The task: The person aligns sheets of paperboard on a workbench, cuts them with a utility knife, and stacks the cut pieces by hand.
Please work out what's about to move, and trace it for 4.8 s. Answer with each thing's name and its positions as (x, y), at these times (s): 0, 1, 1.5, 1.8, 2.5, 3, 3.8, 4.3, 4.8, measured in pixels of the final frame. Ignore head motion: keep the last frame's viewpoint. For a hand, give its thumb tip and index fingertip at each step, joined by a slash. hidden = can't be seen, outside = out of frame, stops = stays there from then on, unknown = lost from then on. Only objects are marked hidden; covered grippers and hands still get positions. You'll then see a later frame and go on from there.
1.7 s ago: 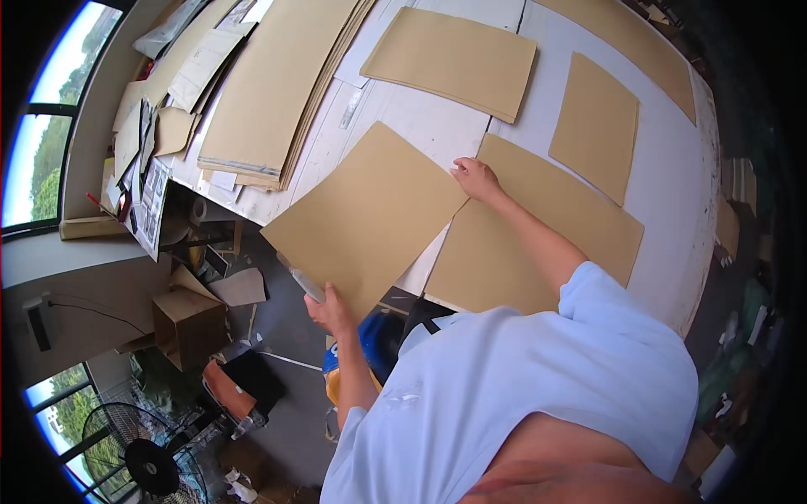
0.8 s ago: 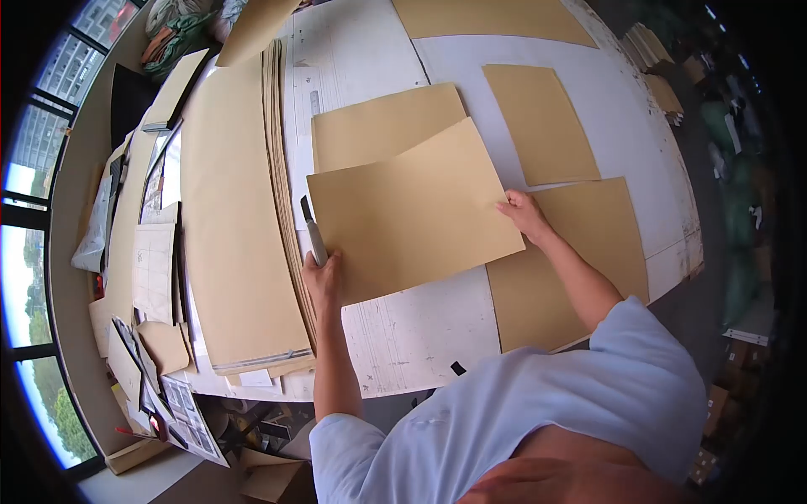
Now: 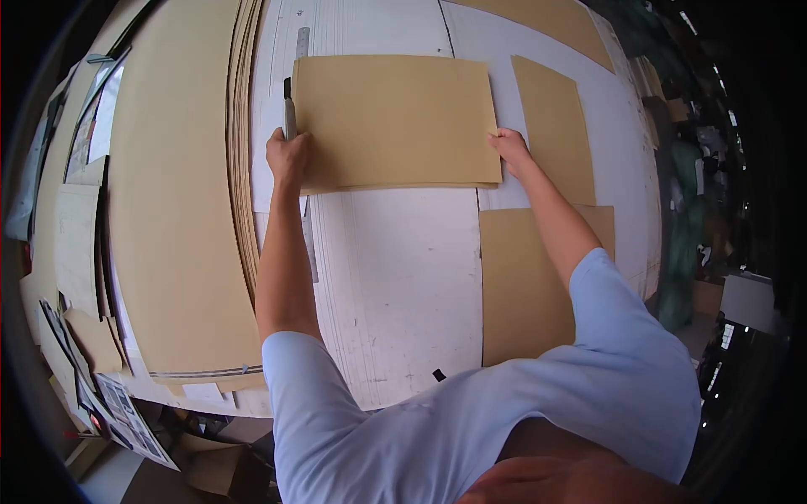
utility knife: (289, 113) (460, 400) (483, 391) (479, 391) (487, 375) (532, 383) (362, 390) (347, 389) (375, 414)
tan paperboard sheet: (536, 280) (536, 280) (536, 280) (536, 280) (546, 281) (578, 306) (461, 284) (451, 279) (450, 284)
left hand: (304, 133)/(296, 140) (480, 396)/(469, 396) (496, 384)/(491, 380) (492, 383)/(486, 377) (499, 378)/(496, 381) (540, 388)/(534, 392) (379, 397)/(379, 399) (365, 396)/(364, 396) (381, 418)/(372, 418)
right hand: (487, 133)/(485, 135) (541, 309)/(542, 298) (542, 307)/(542, 298) (542, 307)/(542, 297) (540, 305)/(540, 295) (555, 344)/(540, 357) (554, 326)/(548, 324) (547, 328)/(543, 329) (544, 327)/(542, 326)

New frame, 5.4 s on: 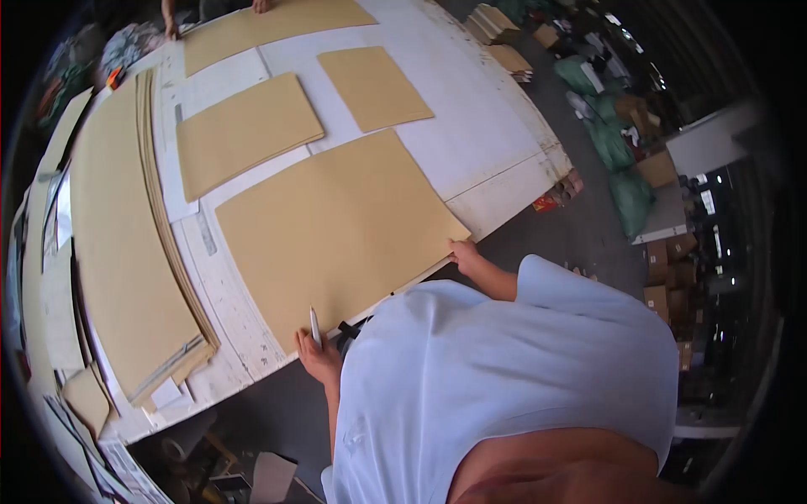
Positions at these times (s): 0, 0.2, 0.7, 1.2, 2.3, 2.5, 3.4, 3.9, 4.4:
utility knife: (315, 328) (312, 325) (308, 323) (300, 324) (322, 166) (324, 159) (368, 247) (365, 354) (324, 367)
tan paperboard sheet: (334, 233) (350, 225) (355, 224) (365, 210) (389, 127) stops
cut paperboard piece: hidden hidden hidden hidden hidden hidden (294, 254) (294, 254) (297, 281)
left hand: (321, 336)/(313, 337) (323, 334)/(311, 332) (314, 334)/(302, 330) (309, 327)/(306, 337) (329, 178)/(317, 168) (336, 175)/(324, 162) (386, 268)/(365, 248) (381, 337)/(381, 350) (335, 345)/(331, 355)
right hand: (446, 239)/(448, 239) (445, 241)/(446, 241) (456, 239)/(462, 244) (389, 168)/(392, 169) (337, 172)/(333, 168) (338, 175)/(330, 170) (325, 165)/(312, 163) (319, 158)/(306, 156) (299, 194)/(299, 187)

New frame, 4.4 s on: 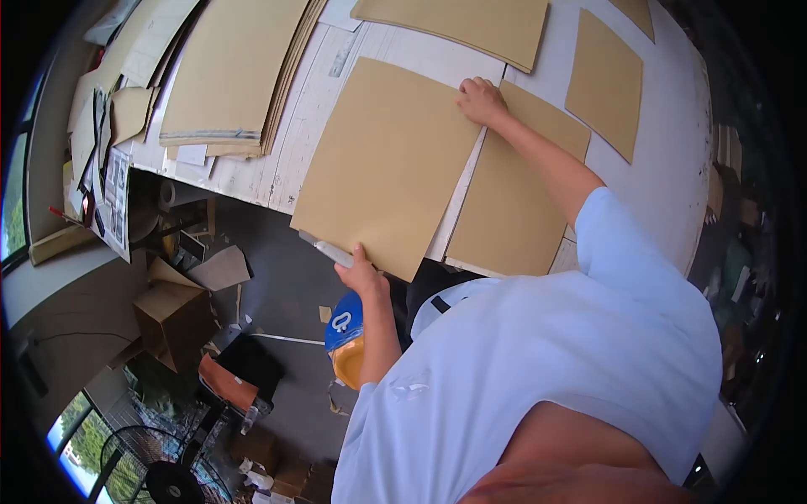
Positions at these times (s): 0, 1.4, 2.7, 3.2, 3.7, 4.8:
utility knife: (332, 251) outside (547, 130) (498, 114) (412, 170) (408, 209)
tan paperboard sheet: (517, 195) (517, 195) (525, 213) (618, 265) (639, 86) (608, 81)
cut paperboard piece: (385, 164) outside (458, 8) stops
left hand: (358, 244)/(347, 247) outside (529, 132)/(536, 125) (489, 136)/(477, 131) (422, 201)/(410, 195) (416, 234)/(403, 242)
right hand: (458, 97)/(465, 91) (533, 39)/(533, 43) (502, 285)/(495, 277) (624, 351)/(623, 341) (631, 138)/(628, 133) (569, 172)/(560, 172)

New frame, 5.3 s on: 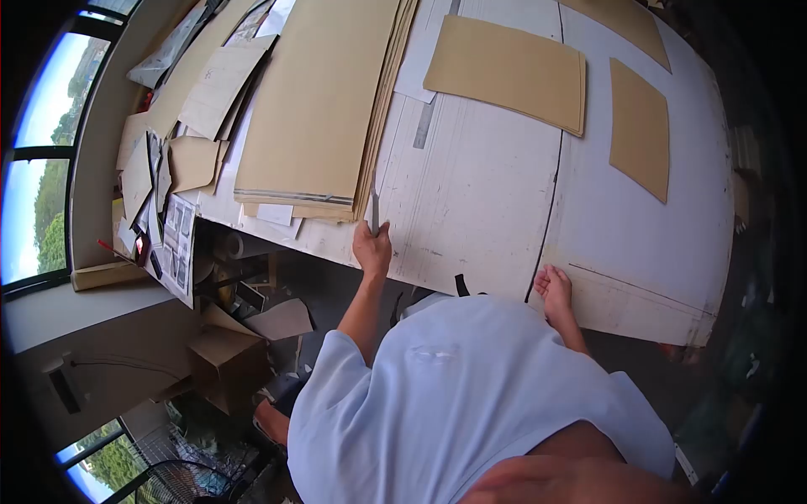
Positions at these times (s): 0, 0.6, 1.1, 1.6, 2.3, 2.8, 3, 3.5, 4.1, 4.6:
utility knife: (375, 210) (339, 166) (305, 182) (297, 164) (272, 144) (311, 150) (326, 155) (322, 149) (305, 145) (306, 147)
long paperboard sheets: (322, 88) (322, 88) (322, 88) (313, 108) (308, 116) (306, 116) (308, 115) (310, 107) (310, 96) (309, 95)
left hand: (387, 226)/(374, 233) (342, 186)/(333, 185) (317, 190)/(316, 195) (313, 173)/(310, 177) (280, 151)/(285, 149) (320, 164)/(314, 173) (332, 172)/(324, 176) (323, 171)/(322, 169) (320, 163)/(316, 163) (320, 166)/(315, 164)
right hand: (550, 265)/(544, 267) (439, 215)/(440, 220) (359, 181)/(362, 184) (355, 184)/(359, 187) (343, 173)/(347, 177) (337, 168)/(346, 177) (335, 168)/(343, 174) (338, 171)/(343, 175) (334, 156)/(333, 170) (332, 155)/(330, 165)

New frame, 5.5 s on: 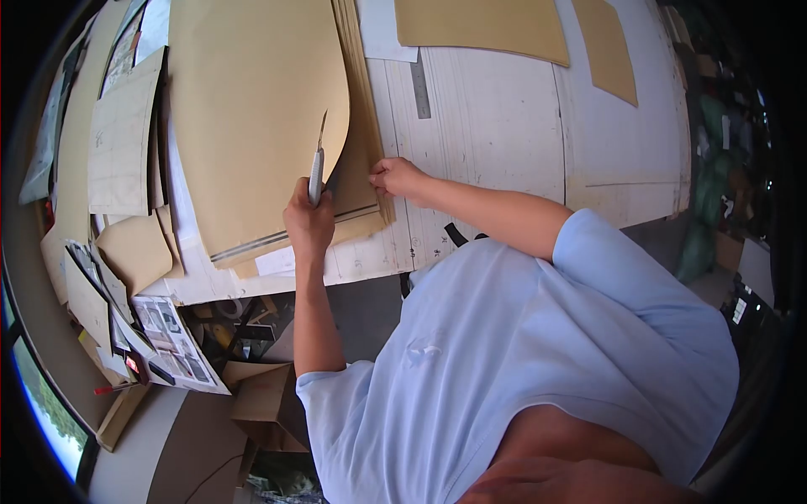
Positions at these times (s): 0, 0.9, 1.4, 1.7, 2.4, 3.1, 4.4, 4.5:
utility knife: (317, 170) (352, 187) (349, 179) (338, 177) (331, 177) (335, 174) (283, 283) (290, 279)
long paperboard sheets: (256, 113) (256, 116) (259, 106) (256, 103) (257, 102) (259, 99) (257, 66) (254, 65)
left hand: (325, 191)/(317, 194) (339, 203)/(339, 198) (352, 206)/(336, 202) (331, 199)/(324, 205) (337, 199)/(330, 197) (343, 203)/(336, 199) (290, 272)/(297, 258) (294, 269)/(305, 248)
right hand: (368, 175)/(370, 177) (357, 197)/(361, 198) (349, 192)/(347, 199) (349, 194)/(353, 199) (343, 193)/(346, 198) (343, 192)/(346, 196) (339, 167)/(329, 163) (344, 176)/(335, 172)

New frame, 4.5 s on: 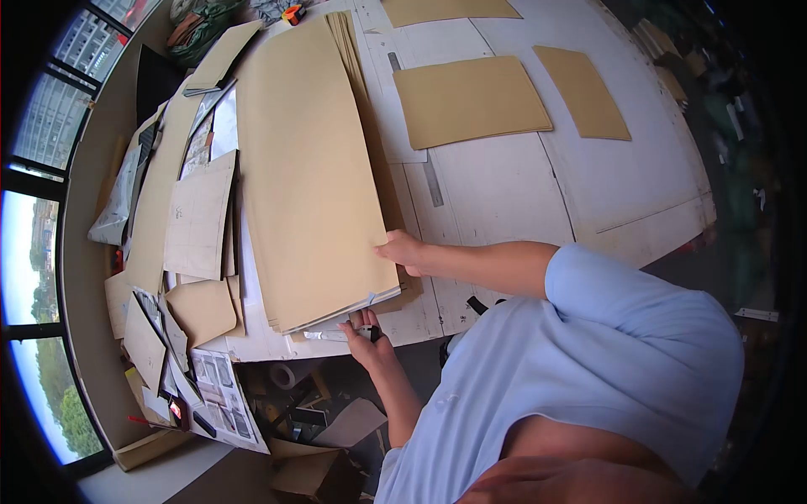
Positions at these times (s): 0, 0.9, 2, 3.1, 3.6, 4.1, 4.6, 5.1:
utility knife: (333, 335) (349, 473) hidden (540, 269) (593, 225) (659, 157) (615, 187) (555, 277)
long paperboard sheets: (305, 170) (338, 207) hidden (646, 221) (698, 222) (767, 225) (738, 206) (687, 201)
left hand: (336, 326)/(347, 312) (356, 458)/(347, 450) unknown
right hand: (372, 249)/(367, 248) (377, 227)/(374, 224) unknown

